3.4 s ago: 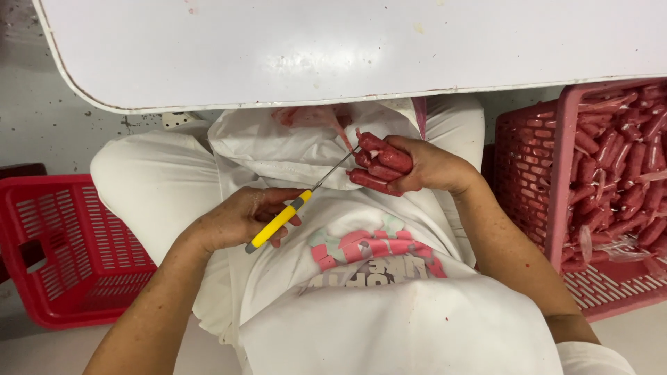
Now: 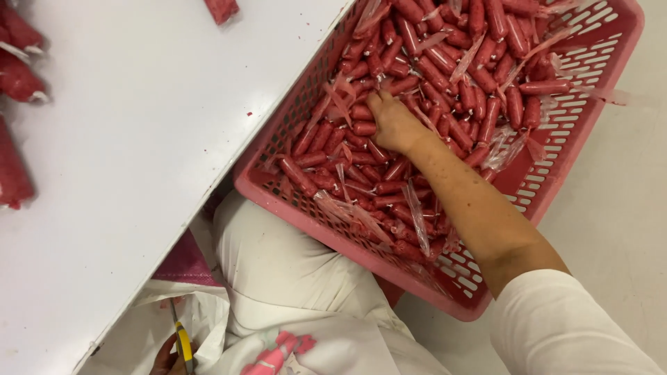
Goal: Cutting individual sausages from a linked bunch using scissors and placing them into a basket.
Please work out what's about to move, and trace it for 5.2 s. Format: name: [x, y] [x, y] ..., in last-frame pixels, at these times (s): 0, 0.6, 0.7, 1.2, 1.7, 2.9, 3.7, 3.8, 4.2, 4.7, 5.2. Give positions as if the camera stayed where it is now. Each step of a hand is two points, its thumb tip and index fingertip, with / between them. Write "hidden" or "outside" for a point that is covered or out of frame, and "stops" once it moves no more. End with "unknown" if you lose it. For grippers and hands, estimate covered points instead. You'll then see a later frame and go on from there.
yellow-handled scissors: [180, 331] [177, 334] [175, 338] [177, 334] [134, 373] outside outside outside outside outside outside
bunch of red sausages: [364, 117] [410, 122] [415, 113] [397, 166] hidden outside outside [158, 369] [180, 344] stops
left hand: [188, 352]/[177, 330] [184, 347]/[177, 337] [183, 350]/[177, 338] [183, 348]/[175, 336] outside/[125, 366] outside outside outside outside outside outside
right hand: [382, 133]/[369, 99] [423, 147]/[416, 105] [421, 136]/[421, 100] [422, 180]/[392, 166] [475, 113]/[458, 99] outside outside outside/[164, 374] [197, 363]/[189, 349] stops

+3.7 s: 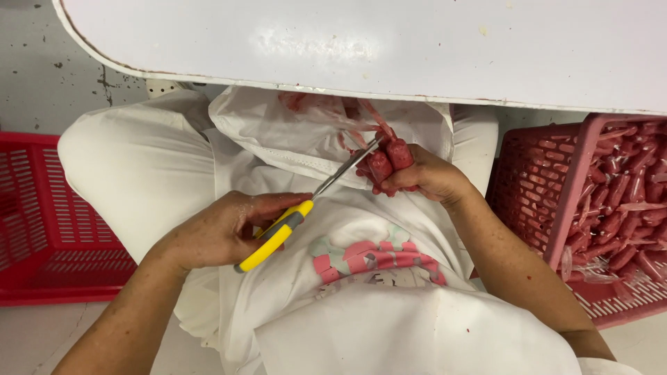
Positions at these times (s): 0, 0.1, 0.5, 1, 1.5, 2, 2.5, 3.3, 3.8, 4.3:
yellow-handled scissors: [303, 208] [302, 208] [299, 210] [292, 210] [301, 202] [314, 205] [292, 212] [328, 208] [283, 203] [320, 200]
bunch of red sausages: [386, 162] [384, 163] [386, 160] [389, 158] [389, 156] [388, 161] [408, 152] [400, 165] [412, 156] [420, 156]
left hand: [277, 248]/[307, 199] [276, 240]/[306, 199] [277, 252]/[305, 201] [273, 254]/[299, 197] [280, 241]/[307, 189] [287, 239]/[314, 196] [269, 260]/[295, 203] [295, 246]/[332, 200] [266, 249]/[287, 191] [300, 244]/[322, 200]
right hand: [380, 186]/[371, 172] [379, 187]/[375, 170] [384, 188]/[384, 172] [388, 189]/[391, 172] [385, 187]/[390, 171] [384, 188]/[389, 173] [398, 186]/[399, 165] [407, 194]/[394, 173] [407, 190]/[400, 163] [422, 197]/[411, 168]

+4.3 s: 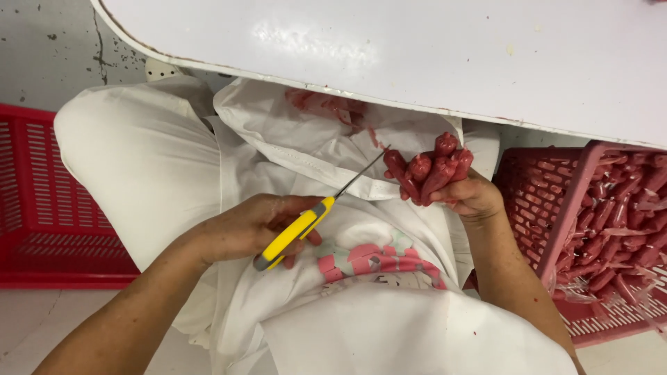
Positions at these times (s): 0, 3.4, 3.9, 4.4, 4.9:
yellow-handled scissors: [324, 206] [287, 161] [291, 163] [338, 171] [275, 200]
bunch of red sausages: hidden [553, 231] [576, 203] [558, 213] [540, 261]
left hand: [302, 249]/[325, 205] [280, 171]/[278, 160] [279, 195]/[283, 163] [331, 210]/[326, 168] [252, 260]/[270, 194]
right hand: [427, 211]/[418, 182] [542, 246]/[543, 230] [558, 208]/[598, 207] [540, 220]/[560, 209] [559, 298]/[520, 217]

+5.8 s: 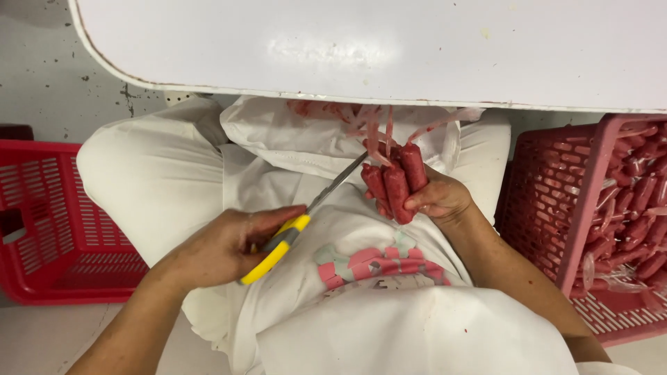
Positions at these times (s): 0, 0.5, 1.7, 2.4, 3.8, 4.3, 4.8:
yellow-handled scissors: [299, 222] [308, 231] [285, 234] [280, 236] [280, 180] [330, 139] [305, 131]
bunch of red sausages: [396, 182] [390, 180] [382, 188] [377, 190] [401, 189] hidden hidden
left hand: [269, 255]/[297, 210] [288, 254]/[315, 222] [265, 259]/[295, 227] [261, 267]/[290, 226] [272, 226]/[281, 170] [316, 164]/[326, 124] [299, 152]/[307, 116]
right hand: [413, 214]/[376, 169] [399, 211]/[372, 131] [387, 218]/[382, 120] [374, 216]/[383, 118] [421, 225]/[385, 142] unknown

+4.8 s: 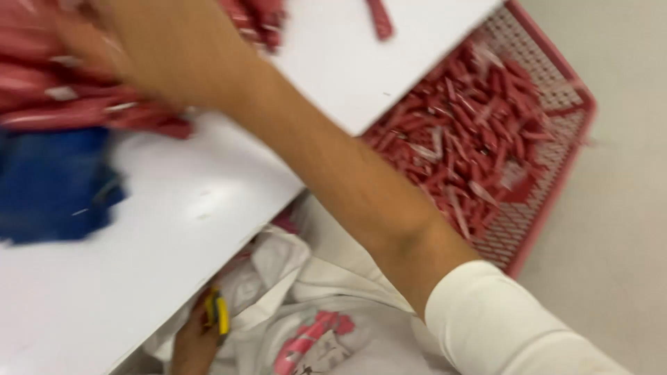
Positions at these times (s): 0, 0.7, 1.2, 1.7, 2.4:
yellow-handled scissors: [216, 302] [248, 288] [249, 287] [245, 285] [243, 290]
bunch of red sausages: hidden [423, 124] [433, 121] [493, 97] [439, 153]
left hand: [222, 320]/[210, 290] [252, 300]/[239, 287] [252, 296]/[240, 289] [251, 298]/[238, 291] [248, 299]/[236, 294]

